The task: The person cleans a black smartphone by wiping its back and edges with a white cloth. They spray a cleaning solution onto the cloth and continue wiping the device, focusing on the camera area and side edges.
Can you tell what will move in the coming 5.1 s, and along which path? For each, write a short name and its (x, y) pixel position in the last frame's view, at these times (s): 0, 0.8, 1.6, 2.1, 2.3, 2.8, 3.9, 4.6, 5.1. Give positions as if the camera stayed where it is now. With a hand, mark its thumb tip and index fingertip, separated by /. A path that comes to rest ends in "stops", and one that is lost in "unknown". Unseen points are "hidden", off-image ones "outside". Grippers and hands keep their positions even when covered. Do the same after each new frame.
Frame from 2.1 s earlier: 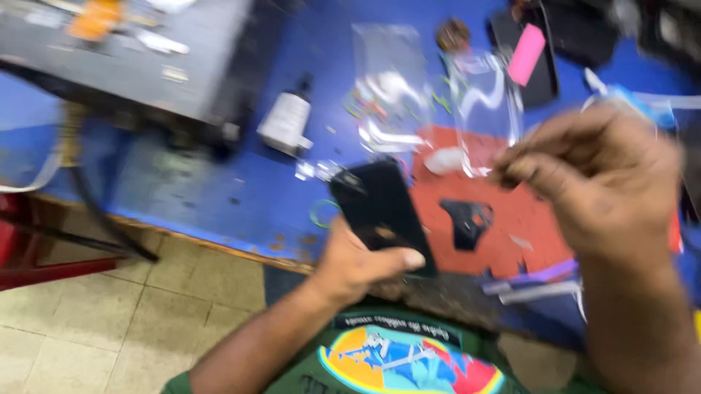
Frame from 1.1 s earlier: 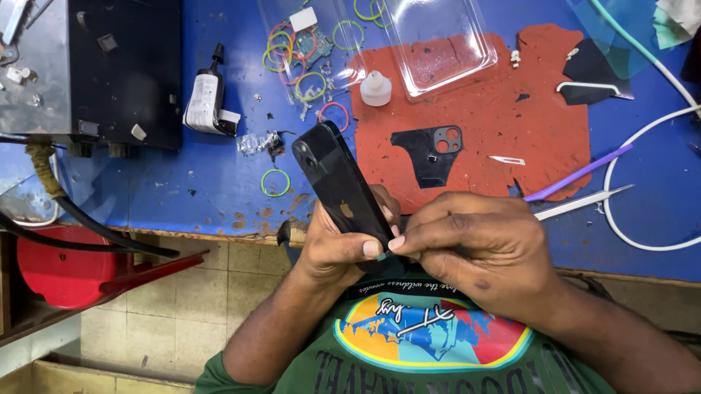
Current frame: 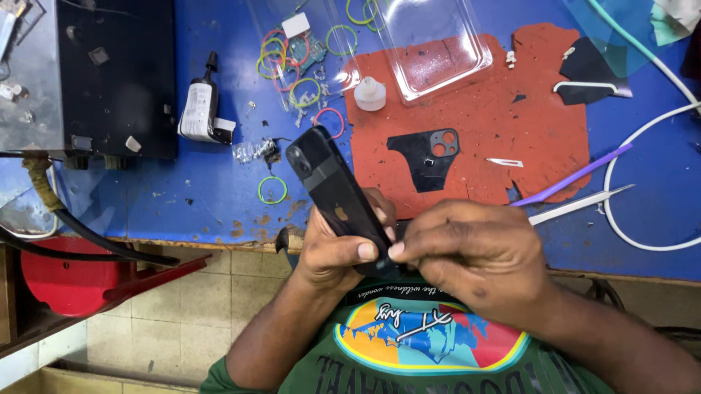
black smartphone: (338, 199) (342, 197) (343, 196) (343, 193) (343, 191) (337, 190) (357, 205) (328, 189) (316, 208)
small flat metal blade piece: (383, 263) (388, 252) (388, 258) (397, 253) (397, 245) (436, 217) (542, 147) stops
left hand: (368, 251)/(377, 216) (369, 249)/(379, 216) (371, 248)/(381, 215) (370, 242)/(378, 208) (368, 236)/(376, 203) (373, 232)/(374, 195) (414, 241)/(407, 209) (384, 223)/(369, 186) (376, 233)/(366, 194)
right hand: (425, 263)/(407, 251) (421, 253)/(405, 242) (424, 254)/(408, 243) (430, 252)/(415, 242) (426, 246)/(415, 236) (461, 220)/(454, 211) (399, 283)/(399, 195) (423, 286)/(419, 234) (413, 258)/(416, 211)

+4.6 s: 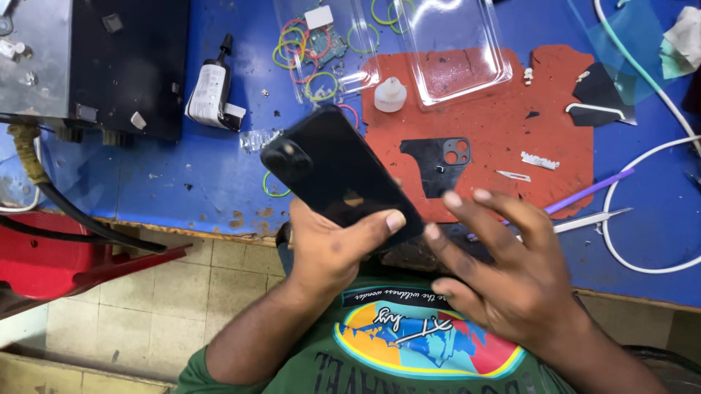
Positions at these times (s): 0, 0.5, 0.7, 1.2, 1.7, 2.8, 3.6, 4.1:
black smartphone: (342, 183) (331, 199) (331, 202) (338, 206) (376, 213) (420, 127) (449, 76) (443, 85)
left hand: (395, 219)/(382, 182) (388, 227)/(379, 189) (393, 236)/(375, 199) (395, 240)/(378, 204) (337, 225)/(332, 177) (397, 88)/(413, 7) outside outside
right hand: (429, 282)/(428, 231) (423, 253)/(427, 208) (420, 244)/(424, 209) (420, 239)/(426, 218) (446, 231)/(452, 214) (492, 154)/(480, 133) (484, 135)/(473, 122) (486, 133)/(490, 124)

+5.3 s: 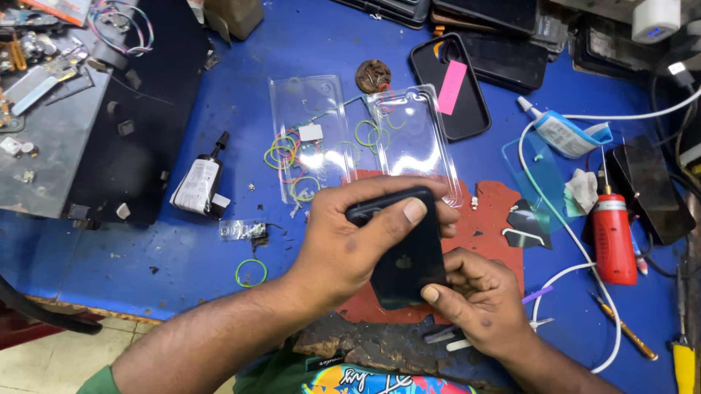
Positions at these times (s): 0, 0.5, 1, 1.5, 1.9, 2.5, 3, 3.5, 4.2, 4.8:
black smartphone: (401, 250) (400, 245) (404, 247) (364, 206) (360, 228) (387, 298) (428, 293) (552, 274) (462, 168) (429, 161)
left hand: (414, 208)/(439, 187) (403, 193)/(428, 179) (417, 212)/(441, 180) (403, 215)/(407, 175) (375, 225)/(385, 192) (356, 332)/(366, 285) (237, 332)/(244, 322) (254, 266)/(247, 257) (254, 262)/(244, 250) (254, 282)/(239, 266)
right hand: (431, 290)/(429, 281) (438, 291)/(432, 277) (446, 291)/(439, 278) (502, 248)/(502, 223) (569, 208)/(540, 210) (425, 308)/(420, 296) (423, 313)/(417, 288) (541, 298)/(547, 282) (476, 170)/(468, 150) (531, 176)/(533, 178)

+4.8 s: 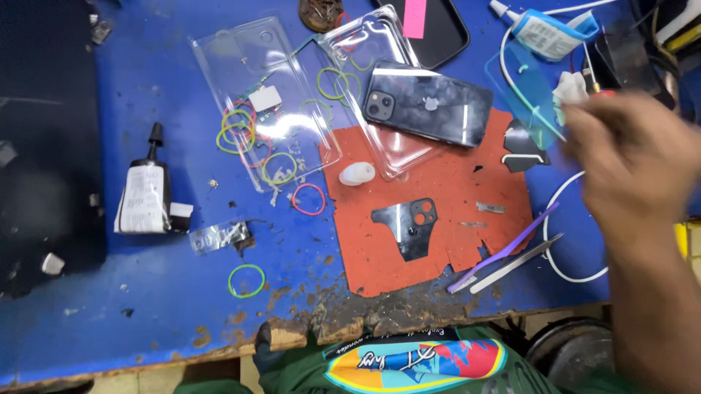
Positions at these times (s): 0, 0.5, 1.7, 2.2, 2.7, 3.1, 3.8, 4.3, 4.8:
white cloth: hidden hidden (375, 311) (369, 349) outside (98, 308) (168, 113) (250, 279) (331, 287)
left hand: (237, 270)/(215, 258) (214, 308)/(179, 302) outside outside outside unknown
right hand: (564, 125)/(564, 125) (466, 334)/(456, 319) (422, 369)/(399, 340) (382, 392)/(387, 353) outside unknown

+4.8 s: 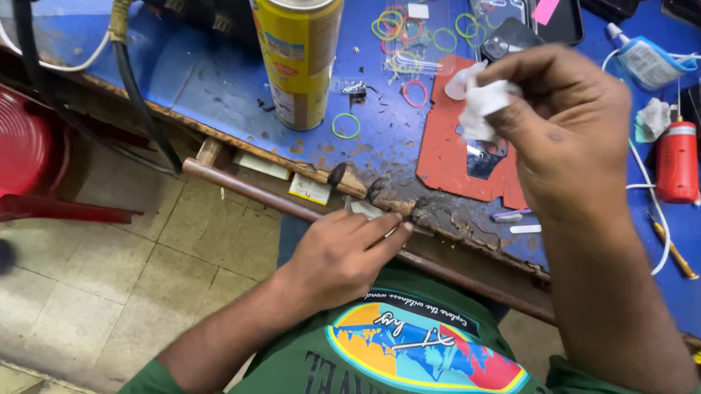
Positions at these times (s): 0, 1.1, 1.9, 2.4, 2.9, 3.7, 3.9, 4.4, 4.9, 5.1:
black smartphone: (509, 42) (509, 42) (509, 42) (509, 42) (646, 47) (580, 259) (535, 262) (542, 268) (543, 233) (565, 231)
yellow spray can: (299, 55) (310, 25) (342, 32) stops
white cloth: (485, 107) outside (678, 177) (591, 85) (604, 107) (547, 237) (535, 248) (526, 234) (554, 220) (537, 241)
left hand: (377, 251)/(400, 230) (342, 34)/outside (434, 160)/(452, 132) (522, 131)/(542, 106) (500, 178)/(510, 147) (540, 259)/(553, 240) (514, 268)/(528, 248) (527, 274)/(538, 244) (526, 232)/(527, 206) (529, 236)/(530, 210)
right hand: (498, 84)/(506, 69) outside outside (612, 77)/(609, 68) (596, 83)/(604, 85) (582, 250)/(601, 240) (547, 242)/(563, 226) (556, 248)/(579, 237) (573, 221)/(593, 212) (557, 225)/(569, 229)

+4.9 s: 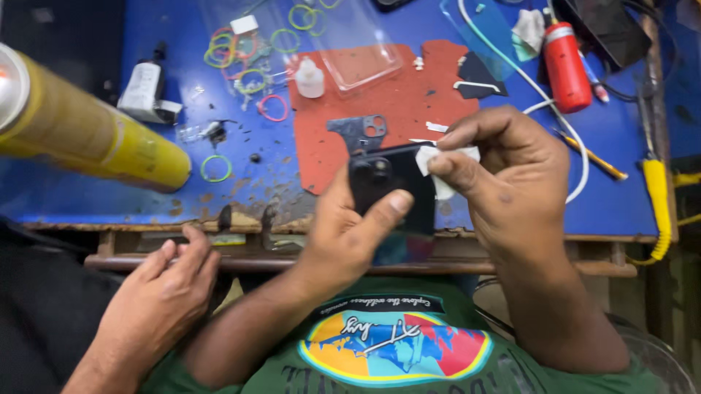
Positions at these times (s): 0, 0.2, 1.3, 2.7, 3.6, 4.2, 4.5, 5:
black smartphone: (394, 202) (390, 201) (323, 161) (379, 228) (361, 240) (362, 245) (354, 248) (355, 240)
white cloth: (444, 167) (435, 195) (407, 253) (442, 213) (373, 231) (386, 231) (418, 202) (417, 205)
left hand: (402, 198)/(404, 168) (409, 200)/(405, 172) (313, 136)/(322, 107) (391, 247)/(417, 209) (389, 252)/(393, 246) (389, 256)/(395, 234) (368, 235)/(390, 211) (360, 210)/(374, 202)
right hand: (447, 166)/(464, 148) (437, 175)/(454, 173) (410, 242)/(412, 242) (424, 208)/(420, 188) (383, 238)/(378, 215) (395, 241)/(394, 221) (430, 206)/(431, 198) (425, 191)/(427, 180)

